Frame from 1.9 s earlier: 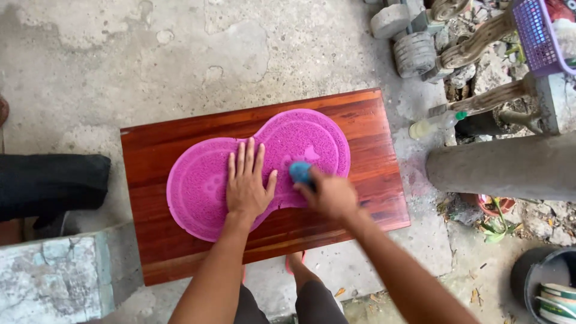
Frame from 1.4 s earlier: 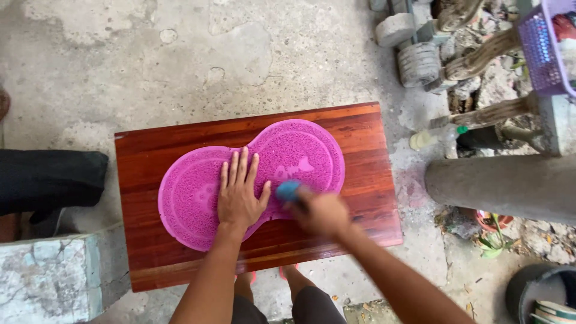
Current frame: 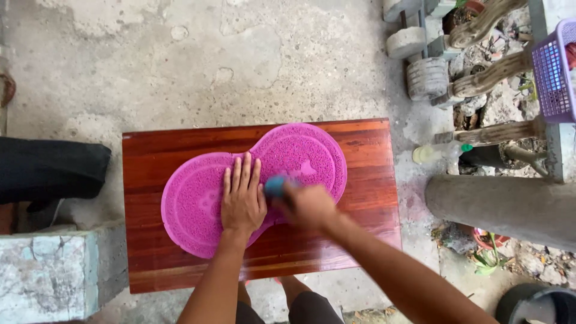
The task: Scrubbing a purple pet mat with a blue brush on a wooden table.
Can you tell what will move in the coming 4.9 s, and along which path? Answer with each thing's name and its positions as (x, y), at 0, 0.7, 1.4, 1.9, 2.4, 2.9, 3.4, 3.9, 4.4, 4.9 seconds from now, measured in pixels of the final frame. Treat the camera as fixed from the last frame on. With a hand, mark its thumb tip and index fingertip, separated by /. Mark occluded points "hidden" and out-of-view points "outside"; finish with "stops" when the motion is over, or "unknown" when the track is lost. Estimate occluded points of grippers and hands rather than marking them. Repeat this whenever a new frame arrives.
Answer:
blue scrub brush: (280, 189) (282, 151) (330, 166) (343, 163) (370, 204) (251, 191) (236, 240) (281, 218) (258, 210) (198, 199)
left hand: (261, 184)/(255, 158) (261, 182)/(254, 155) (274, 185)/(254, 154) (276, 184)/(249, 153) (239, 183)/(223, 157) (183, 224)/(168, 194) (181, 222)/(169, 193) (196, 233)/(169, 193) (204, 261)/(171, 192) (205, 263)/(171, 194)
right hand: (278, 203)/(284, 186) (274, 164)/(283, 149) (320, 174)/(339, 171) (329, 167)/(349, 167) (358, 206)/(378, 208) (239, 200)/(256, 195) (231, 251)/(244, 235) (269, 223)/(289, 216) (246, 219)/(264, 206) (188, 209)/(210, 196)

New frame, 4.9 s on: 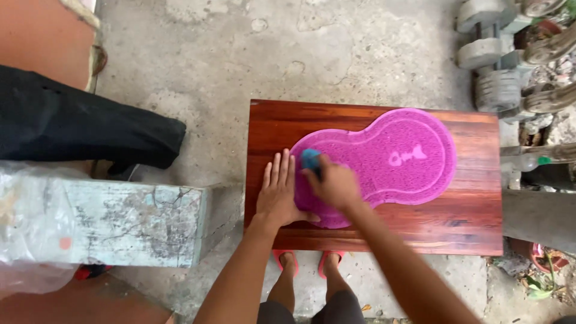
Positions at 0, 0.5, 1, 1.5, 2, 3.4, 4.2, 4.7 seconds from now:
blue scrub brush: (312, 164) (318, 153) (308, 158) (318, 177) (429, 170) (425, 126) (357, 131) (398, 105)
left hand: (316, 223)/(291, 156) (315, 221)/(287, 154) (310, 221)/(284, 153) (307, 217)/(279, 151) (304, 218)/(278, 152) (374, 175)/(361, 147) stops
right hand: (305, 171)/(321, 163) (311, 161)/(326, 151) (305, 166)/(316, 150) (312, 186)/(322, 174) (419, 172)/(435, 164) (417, 132)/(426, 125) (359, 138)/(358, 123) (392, 114)/(407, 103)

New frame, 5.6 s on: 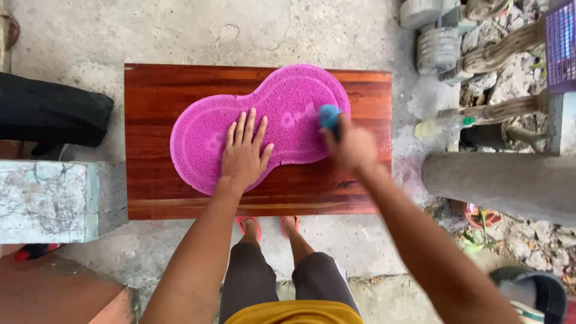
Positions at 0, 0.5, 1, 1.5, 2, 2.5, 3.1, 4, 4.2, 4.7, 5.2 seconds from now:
purple pet mat: (260, 130) (260, 130) (259, 135) (291, 104) (253, 136) stops
blue scrub brush: (331, 121) (376, 115) (375, 172) (368, 163) (342, 172) (213, 162) (292, 146) (287, 124) (253, 134) (246, 130) (269, 119)
left hand: (272, 145)/(264, 117) (274, 141)/(264, 111) (311, 156)/(308, 143) (239, 83)/(248, 78) (235, 203)/(240, 205) (184, 163)/(180, 139) (212, 168)/(207, 132) stops
right hand: (322, 131)/(338, 122) (366, 120)/(385, 112) (368, 176)/(385, 165) (361, 168)/(366, 160) (325, 189)/(349, 168) (208, 163)/(225, 159) (282, 148)/(303, 149) (276, 132)/(295, 126) (242, 147)/(264, 136) (241, 140)/(256, 128) (260, 129)/(274, 121)

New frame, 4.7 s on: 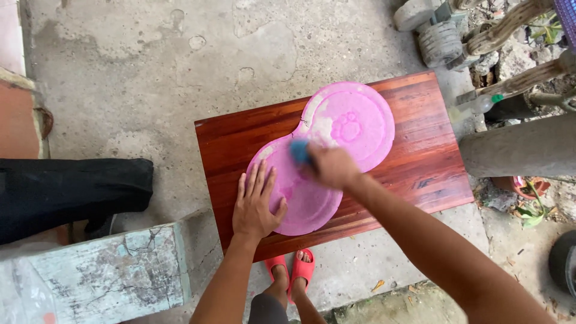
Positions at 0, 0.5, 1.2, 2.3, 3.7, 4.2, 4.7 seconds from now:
blue scrub brush: (303, 155) (321, 139) (343, 129) (328, 166) (299, 148) (379, 117) (360, 130)
left hand: (283, 200)/(273, 166) (283, 199)/(272, 166) (291, 201)/(265, 166) (278, 185)/(258, 159) (279, 185)/(257, 160) (268, 180)/(259, 160) (338, 163)/(328, 132)
right hand: (302, 165)/(312, 151) (316, 150)/(325, 140) (334, 138)/(351, 129) (322, 180)/(332, 166) (296, 164)/(299, 142) (374, 127)/(390, 104) (357, 140)/(364, 122)

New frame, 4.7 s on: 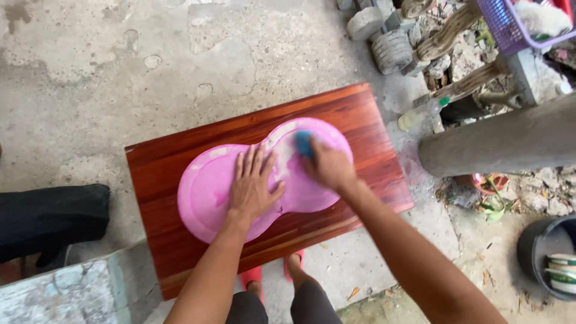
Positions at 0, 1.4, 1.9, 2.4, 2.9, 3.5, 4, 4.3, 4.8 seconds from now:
blue scrub brush: (306, 147) (283, 148) (300, 177) (309, 194) (303, 200) (308, 155) (283, 152) (293, 146) (271, 164)
left hand: (283, 182)/(272, 150) (280, 179)/(265, 144) (288, 188)/(269, 145) (293, 183)/(268, 144) (293, 180)/(266, 142) (294, 177)/(265, 142) (291, 179)/(261, 143) (281, 180)/(262, 147) (234, 233)/(196, 180)
right hand: (302, 158)/(311, 138) (286, 157)/(283, 137) (316, 176)/(301, 155) (319, 201)/(310, 181) (313, 211)/(303, 191) (311, 166)/(307, 146) (283, 164)/(284, 139) (288, 156)/(298, 133) (266, 175)/(277, 151)

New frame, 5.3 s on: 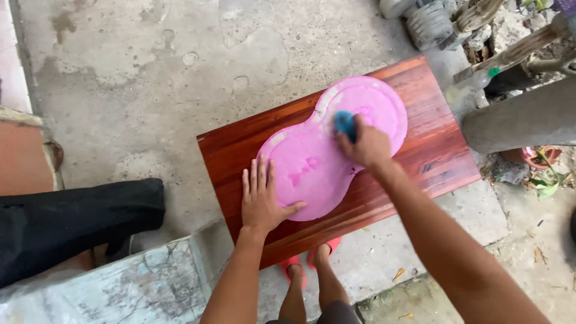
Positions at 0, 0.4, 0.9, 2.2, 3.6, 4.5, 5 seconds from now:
purple pet mat: (332, 147) (332, 147) (332, 147) (332, 147) (332, 147) (357, 162) (409, 156)
blue scrub brush: (347, 127) (324, 176) (321, 174) (289, 157) (386, 157) (425, 159) (434, 167)
left hand: (305, 205)/(268, 159) (298, 198)/(268, 159) (299, 197)/(269, 157) (300, 197)/(264, 158) (301, 220)/(292, 182) (305, 216)/(309, 203) (390, 148)/(397, 134)
right hand: (341, 134)/(354, 121) (324, 190)/(329, 178) (322, 188)/(328, 175) (286, 168)/(293, 153) (381, 168)/(395, 154) (424, 164)/(428, 151) (396, 180)/(394, 149)

